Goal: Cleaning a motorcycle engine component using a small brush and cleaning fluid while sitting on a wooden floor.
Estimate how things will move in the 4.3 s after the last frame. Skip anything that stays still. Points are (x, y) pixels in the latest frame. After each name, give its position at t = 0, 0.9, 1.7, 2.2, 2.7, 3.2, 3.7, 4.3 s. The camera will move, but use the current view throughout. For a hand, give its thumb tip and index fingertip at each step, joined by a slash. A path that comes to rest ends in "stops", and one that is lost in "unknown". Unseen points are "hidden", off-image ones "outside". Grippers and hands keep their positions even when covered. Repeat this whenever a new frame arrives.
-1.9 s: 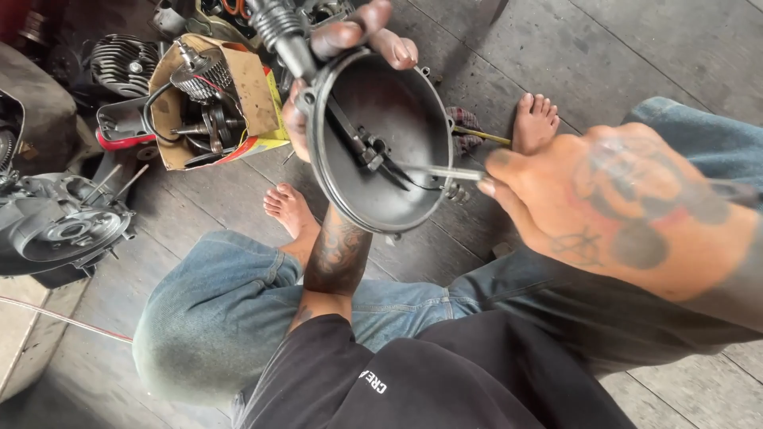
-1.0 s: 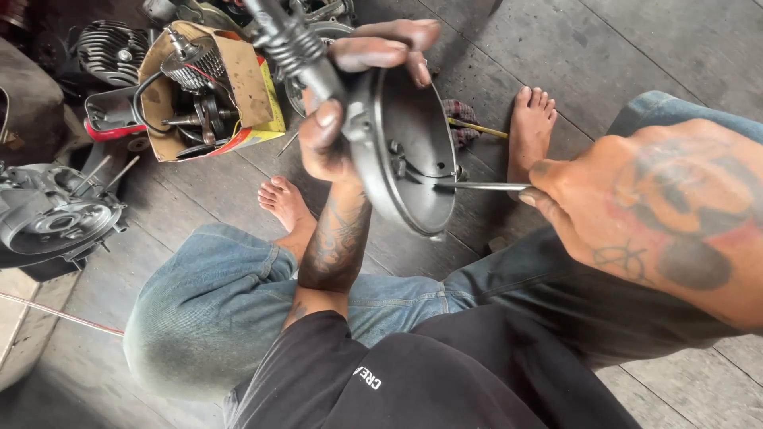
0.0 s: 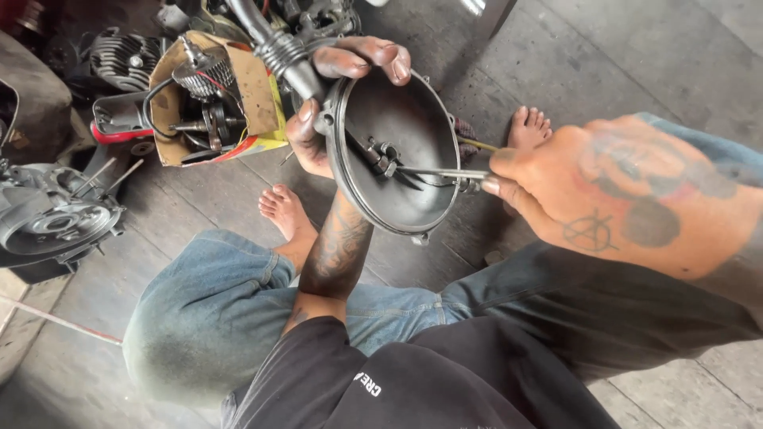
round metal clutch cover with lever and spring: (393, 153) (376, 155) (371, 141) (395, 120) (408, 181) (418, 143) (424, 150) (413, 162)
long screwdriver with dark handle: (484, 175) (478, 167) (471, 180) (514, 148) (551, 95) (535, 86) (535, 69) (602, 37)
left hand: (304, 116)/(353, 83) (295, 108)/(346, 73) (314, 70)/(368, 54) (345, 34)/(413, 32) (385, 57)/(443, 41) (365, 54)/(398, 19) (383, 65)/(409, 31) (386, 88)/(403, 48)
right hand: (593, 161)/(603, 154) (504, 183)/(517, 195) (491, 198)/(515, 197) (505, 162)/(541, 158) (515, 127)/(554, 101) (486, 80)/(526, 82) (502, 60)/(521, 69) (591, 23)/(614, 33)

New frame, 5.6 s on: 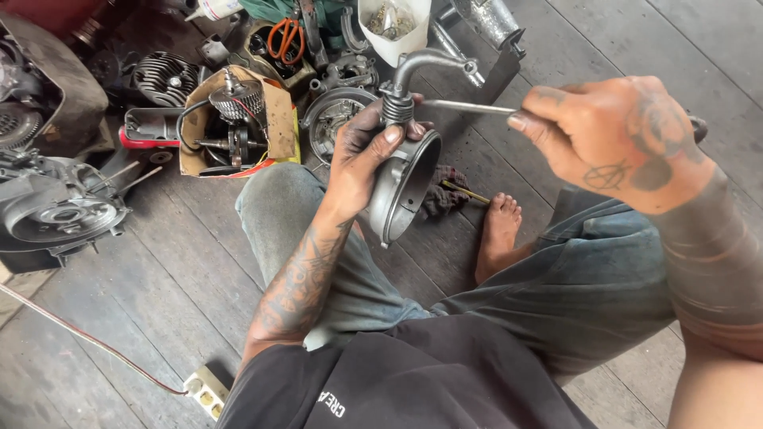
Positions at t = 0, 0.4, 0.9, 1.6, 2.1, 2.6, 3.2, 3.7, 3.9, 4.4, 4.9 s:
round metal clutch cover with lever and spring: (403, 185) (406, 195) (412, 198) (409, 227) (391, 250) (345, 211) (377, 216) (429, 192) (407, 188) (395, 196) (349, 165)
long screwdriver with dark handle: (536, 114) (529, 112) (546, 112) (536, 120) (529, 104) (516, 151) (501, 202) stops
small yellow-handled brush: (466, 192) (466, 192) (466, 192) (466, 192) (466, 192) (466, 192) (466, 192) (466, 192) (466, 192) (466, 185) (504, 182)
left hand: (402, 131)/(417, 99) (390, 129)/(419, 105) (392, 128)/(424, 105) (389, 132)/(424, 131) (366, 154)/(394, 158) (317, 160)/(352, 142) (318, 160)/(367, 144) (389, 160)/(411, 150) (384, 176)/(389, 149) (362, 188)/(370, 144) (322, 178)/(324, 178)
right hand: (525, 115)/(539, 119) (510, 108)/(528, 106) (530, 110)/(549, 116) (516, 113)/(532, 110) (519, 107)/(533, 113) (489, 182)/(490, 178) (447, 188)/(434, 190) (455, 208)/(461, 180) (452, 204)/(454, 178) (490, 199)/(490, 192) (516, 182)/(519, 189)

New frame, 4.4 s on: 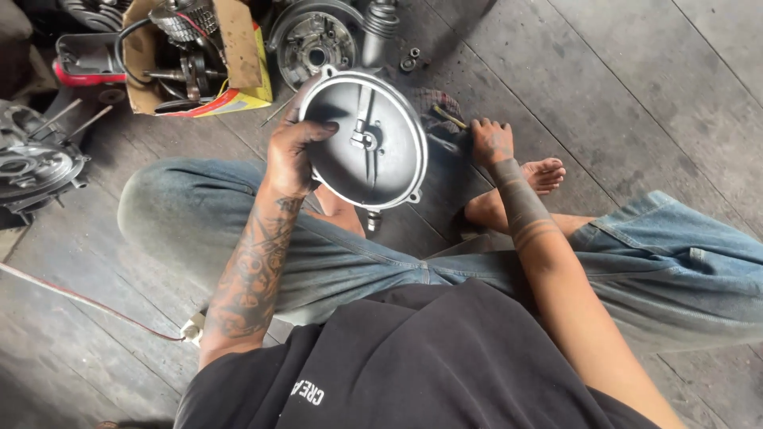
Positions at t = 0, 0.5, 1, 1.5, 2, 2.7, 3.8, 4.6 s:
round metal clutch cover with lever and spring: (362, 141) (304, 105) (365, 154) (395, 131) (384, 109) (406, 98) (390, 133) (355, 168)
small yellow-handled brush: (453, 119) (495, 113) (516, 62) outside outside outside outside outside
left hand: (321, 133)/(326, 75) (272, 123)/(272, 124) (315, 155)/(319, 117) (345, 135)/(354, 56) (326, 123)/(325, 39) (347, 123)/(360, 36) (343, 132)/(348, 48) (340, 127)/(369, 66)
right hand: (480, 133)/(480, 126) (508, 113)/(512, 120) (534, 79)/(529, 79) outside outside outside outside outside

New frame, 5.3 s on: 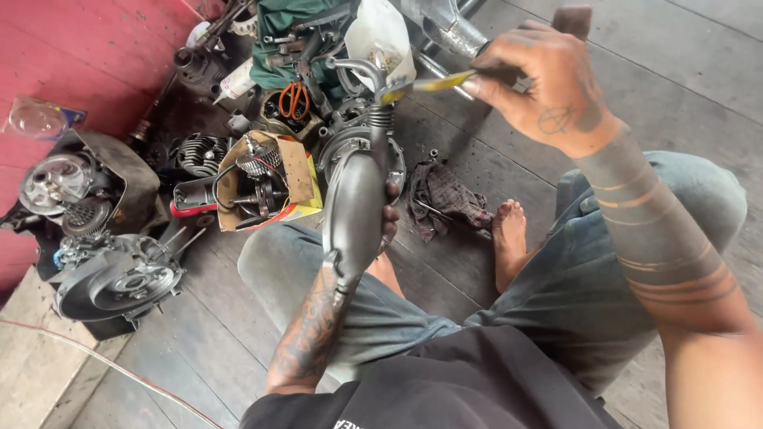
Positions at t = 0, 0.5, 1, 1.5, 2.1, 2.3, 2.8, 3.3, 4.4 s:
round metal clutch cover with lever and spring: (355, 214) (372, 225) (389, 223) (414, 224) (414, 214) (411, 218) (402, 214) (412, 199) (396, 210)
small yellow-handled brush: (447, 82) (458, 87) (515, 32) (519, 32) (548, 50) (488, 107) (527, 47) (514, 132) (443, 175)
left hand: (355, 178)/(388, 181) (382, 170)/(388, 160) (373, 216)/(396, 183) (383, 216)/(393, 183) (373, 212)/(395, 170) (373, 213)/(397, 171) (369, 211)/(392, 170) (385, 211)/(417, 180) (368, 216)/(399, 196)
right hand: (467, 90)/(477, 71) (479, 78)/(471, 66) (517, 52)/(517, 38) (540, 50)/(544, 32) (560, 59)/(566, 47) (522, 83)/(523, 67) (533, 65)/(541, 49) (534, 129)/(531, 127) (449, 198)/(465, 202)

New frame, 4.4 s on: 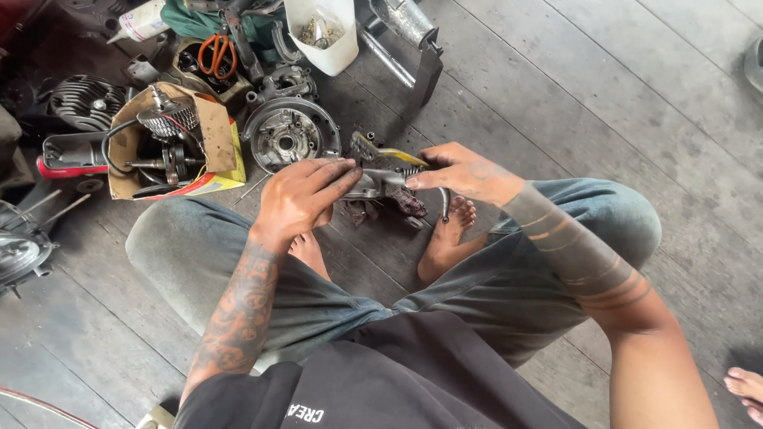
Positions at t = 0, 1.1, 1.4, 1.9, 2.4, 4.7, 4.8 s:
round metal clutch cover with lever and spring: (358, 185) (391, 166) (389, 184) (384, 185) (381, 180) (370, 184) (370, 184)
small yellow-handled brush: (405, 156) (444, 198) (416, 206) (413, 201) (408, 195) (392, 192) (395, 193)
left hand: (328, 188)/(361, 171) (362, 162)/(369, 162) (364, 180)/(368, 179) (380, 195)/(364, 202) (365, 191)/(349, 196) outside outside
right hand: (410, 180)/(422, 187) (434, 221)/(449, 203) (432, 218)/(440, 202) (428, 185)/(431, 183) (419, 192)/(421, 180) (409, 202)/(407, 188) (408, 205)/(407, 187)

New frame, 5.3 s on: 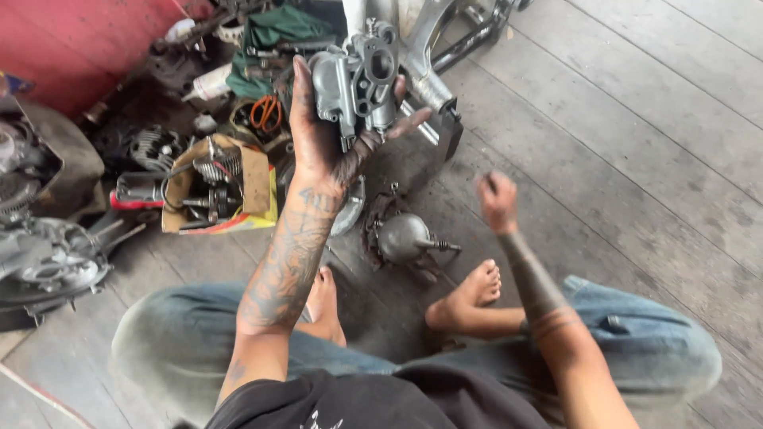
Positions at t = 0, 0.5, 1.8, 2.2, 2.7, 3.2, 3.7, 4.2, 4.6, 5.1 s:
small yellow-handled brush: (490, 184) (424, 100) (456, 84) (425, 119) (428, 108) (419, 150) (426, 136) (424, 134) (408, 157) (406, 156)
gray metal carburetor: (355, 83) (294, 121) (343, 152) (335, 145) (360, 148) (359, 152) (355, 147) (358, 154) (352, 147) (348, 146)
left hand: (295, 55)/(364, 45) (293, 154)/(282, 87) (374, 188)/(329, 117) (358, 169)/(323, 113) (383, 180)/(332, 113) (388, 184)/(334, 117) (364, 179)/(336, 114) (310, 161)/(339, 121) (310, 161)/(325, 118) (308, 157)/(324, 121)
right hand: (479, 180)/(485, 180) (428, 103)/(455, 101) (456, 107)/(492, 101) (430, 120)/(470, 110) (435, 122)/(469, 126) (442, 134)/(477, 146) (448, 132)/(485, 137) (417, 142)/(469, 140) (412, 157)/(457, 152) (414, 145)/(454, 146)

